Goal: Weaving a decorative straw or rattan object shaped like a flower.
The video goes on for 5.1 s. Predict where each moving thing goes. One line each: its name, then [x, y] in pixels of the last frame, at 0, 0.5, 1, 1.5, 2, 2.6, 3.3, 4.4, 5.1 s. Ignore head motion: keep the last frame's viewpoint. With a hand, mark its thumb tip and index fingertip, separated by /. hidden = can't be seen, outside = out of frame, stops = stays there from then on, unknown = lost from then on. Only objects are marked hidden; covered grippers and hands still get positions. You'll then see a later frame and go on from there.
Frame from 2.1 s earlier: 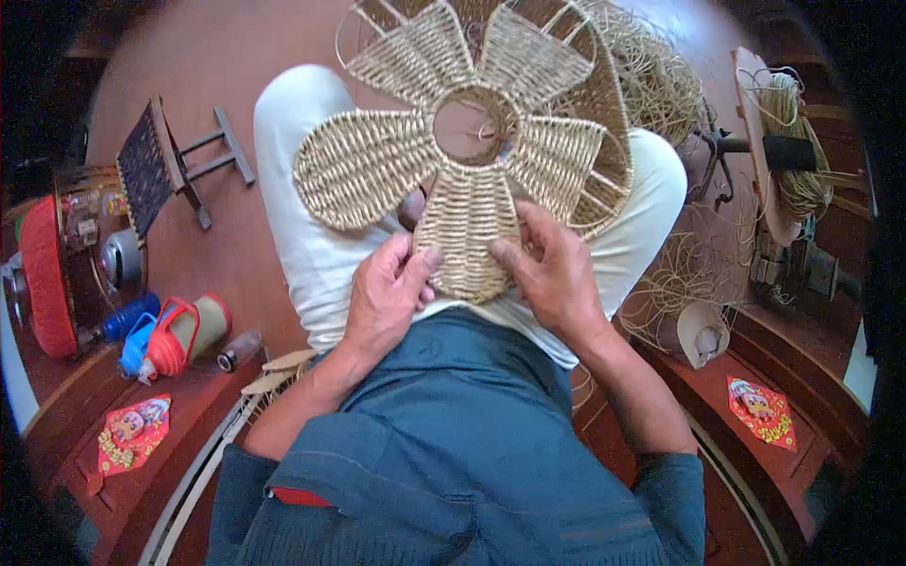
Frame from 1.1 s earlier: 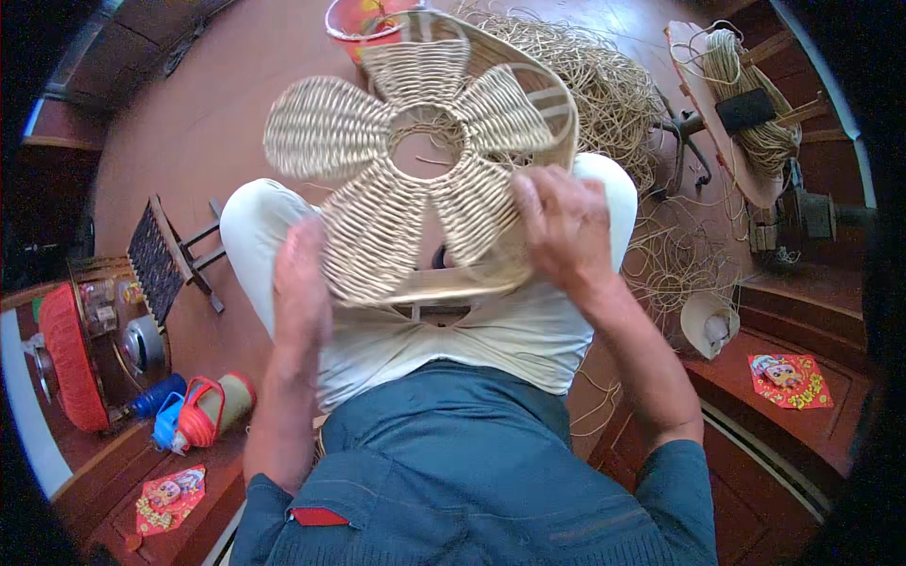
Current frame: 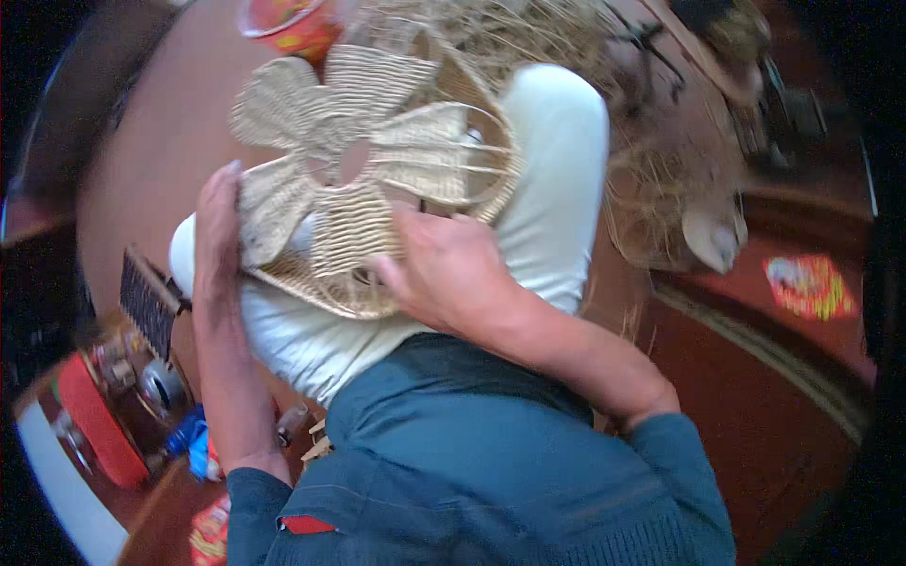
flower-shaped woven straw basket: [354, 173] [362, 178] [366, 193] [375, 191] [379, 182] [381, 192] [369, 181] stops
left hand: [234, 165]/[251, 172] [215, 178]/[220, 175] [251, 171]/[255, 180] [293, 181]/[298, 198] [308, 180]/[306, 199] [310, 192]/[301, 218] [262, 193]/[264, 212] [261, 174]/[278, 201] [512, 162]/[491, 112]
right hand: [376, 260]/[402, 227] [409, 277]/[409, 241] [710, 275]/[718, 247] [287, 48]/outside outside outside [66, 163]/[118, 206] [498, 29]/[497, 23] [614, 9]/outside

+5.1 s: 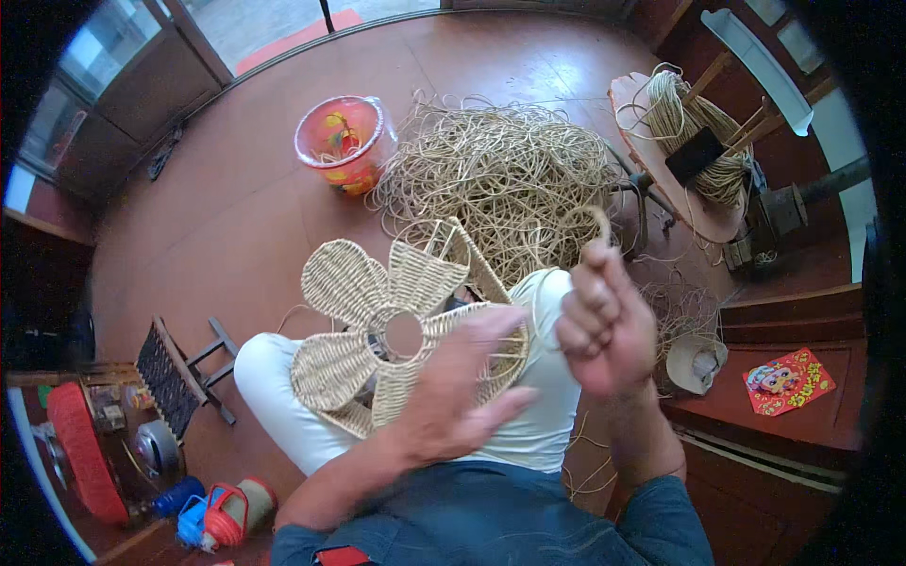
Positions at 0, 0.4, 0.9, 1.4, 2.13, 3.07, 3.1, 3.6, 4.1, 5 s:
long strand of straw cord: [600, 224] [553, 339] [437, 390] [419, 460] [427, 414] [403, 453] [402, 453] [347, 431] [385, 427] [344, 447]
left hand: [530, 377]/[518, 333] [307, 410]/[327, 426] [138, 439]/[142, 445] [99, 465]/[107, 472] [414, 443]/[430, 435] [389, 464]/[400, 442] [385, 465]/[395, 447] [325, 438]/[327, 425] [373, 427]/[379, 424] [435, 458]/[436, 444]
right hand: [617, 249]/[597, 250] [669, 238]/[660, 244] [676, 242]/[669, 243] [715, 263]/[709, 255] [455, 385]/[431, 388] [466, 417]/[446, 421] [473, 413]/[453, 418] [432, 440]/[429, 429] [424, 436]/[395, 397] [483, 449]/[471, 432]

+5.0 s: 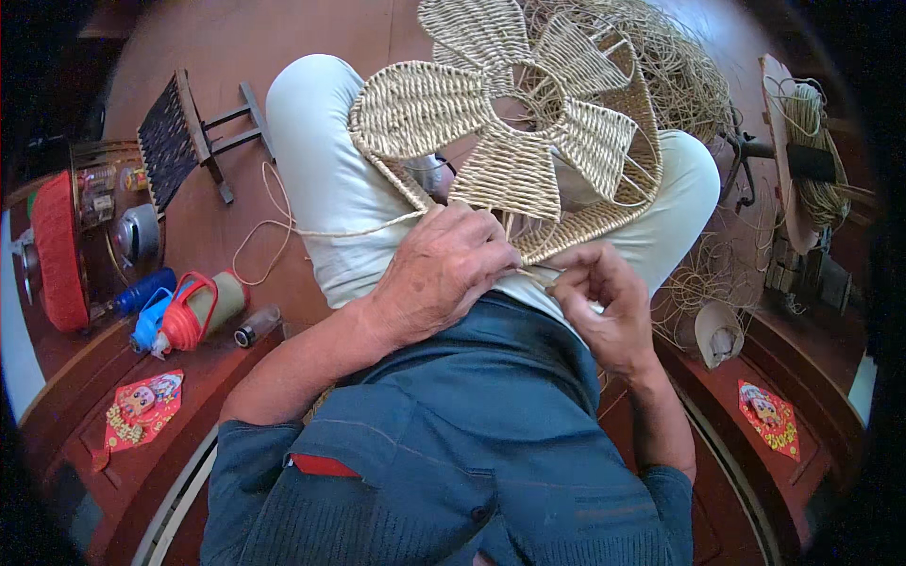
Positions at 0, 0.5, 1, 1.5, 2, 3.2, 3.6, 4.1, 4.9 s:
long strand of straw cord: [382, 226] [388, 216] [383, 218] [382, 211] [382, 206] [375, 208] [388, 215] [366, 222] [394, 219]
left hand: [497, 278]/[510, 258] [521, 255]/[522, 242] [503, 264]/[516, 245] [500, 265]/[511, 249] [505, 261]/[512, 248] [485, 249]/[503, 223] [494, 250]/[529, 195] [475, 244]/[518, 185] [476, 258]/[495, 232]
right hand: [560, 288]/[557, 260] [555, 245]/[571, 191] [551, 245]/[562, 192] [560, 240]/[584, 206] [554, 267]/[584, 257] [527, 262]/[529, 250] [521, 247]/[522, 239] [507, 250]/[508, 248] [503, 269]/[511, 254]

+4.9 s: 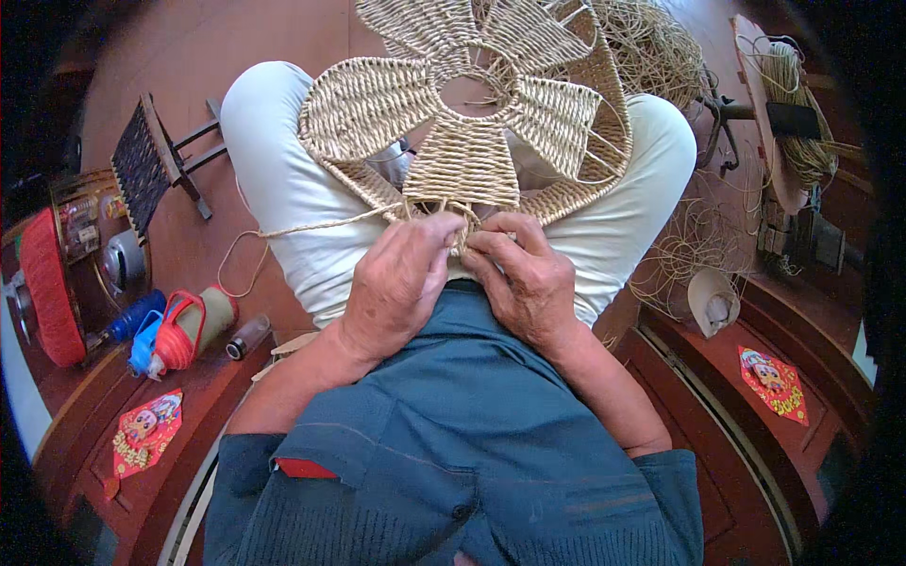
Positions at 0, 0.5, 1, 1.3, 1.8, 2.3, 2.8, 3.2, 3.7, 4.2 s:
long strand of straw cord: [354, 218] [353, 220] [350, 220] [308, 228] [375, 234] [358, 245] [376, 269] [368, 255] [307, 266] [330, 250]
left hand: [442, 247]/[456, 219] [440, 251]/[432, 230] [435, 251]/[425, 231] [389, 237]/[376, 205] [361, 243]/[356, 243] [326, 255]/[322, 257] [364, 296]/[357, 296] [356, 288]/[352, 283] [435, 261]/[445, 238] [453, 260]/[467, 227]
right hand: [472, 256]/[478, 240] [467, 261]/[475, 240] [464, 252]/[462, 243] [458, 250]/[461, 244] [455, 249]/[463, 237] [455, 246]/[463, 235] [456, 261]/[462, 229] [485, 261]/[498, 188] [493, 248]/[490, 165] [500, 256]/[481, 168]

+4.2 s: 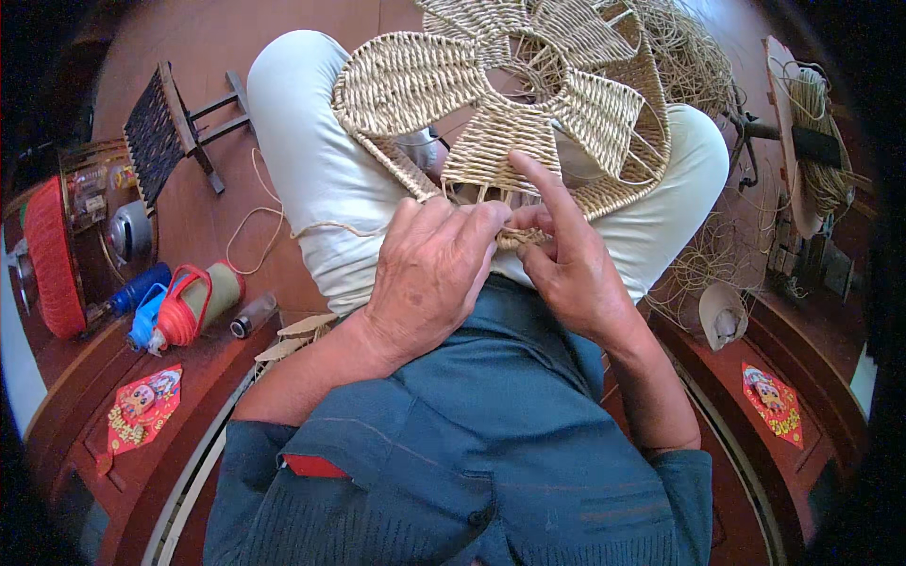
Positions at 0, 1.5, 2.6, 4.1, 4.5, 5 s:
long strand of straw cord: [354, 231] [357, 252] [359, 235] [371, 229] [370, 230] [341, 230]
left hand: [483, 251]/[502, 218] [486, 231]/[506, 197] [486, 230]/[511, 189] [495, 219]/[516, 181] [494, 220]/[516, 187] [472, 231]/[491, 201]
right hand: [530, 251]/[519, 159] [531, 238]/[521, 181] [527, 230]/[536, 188] [517, 215]/[542, 196] [519, 217]/[539, 199] [521, 233]/[526, 211]

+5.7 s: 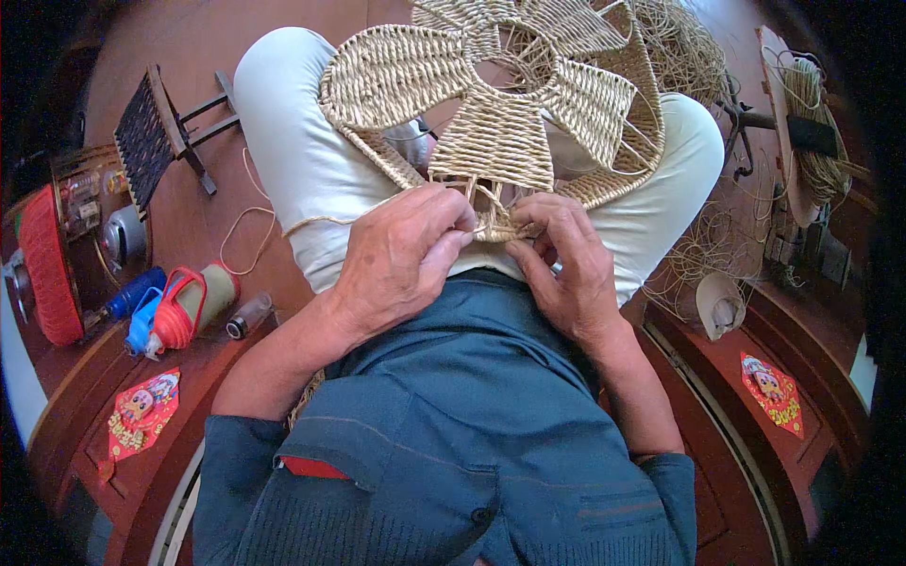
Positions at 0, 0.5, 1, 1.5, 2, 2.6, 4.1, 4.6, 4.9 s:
long strand of straw cord: [333, 219] [353, 221] [350, 215] [329, 210] [413, 215] [444, 226] [327, 147] [332, 141] [338, 146]
left hand: [461, 236]/[460, 226] [455, 236]/[450, 228] [451, 224]/[452, 213] [446, 214]/[449, 202] [392, 235]/[382, 226] [400, 196]/[400, 237] [426, 195]/[416, 182] [446, 181]/[427, 174] [433, 195]/[425, 177]
right hand: [515, 247]/[524, 214] [484, 242]/[487, 222] [482, 240]/[483, 228] [483, 245]/[470, 220] [483, 243]/[472, 222] [478, 240]/[475, 230] [465, 221]/[470, 210] [464, 227]/[462, 214] [466, 229]/[462, 216]

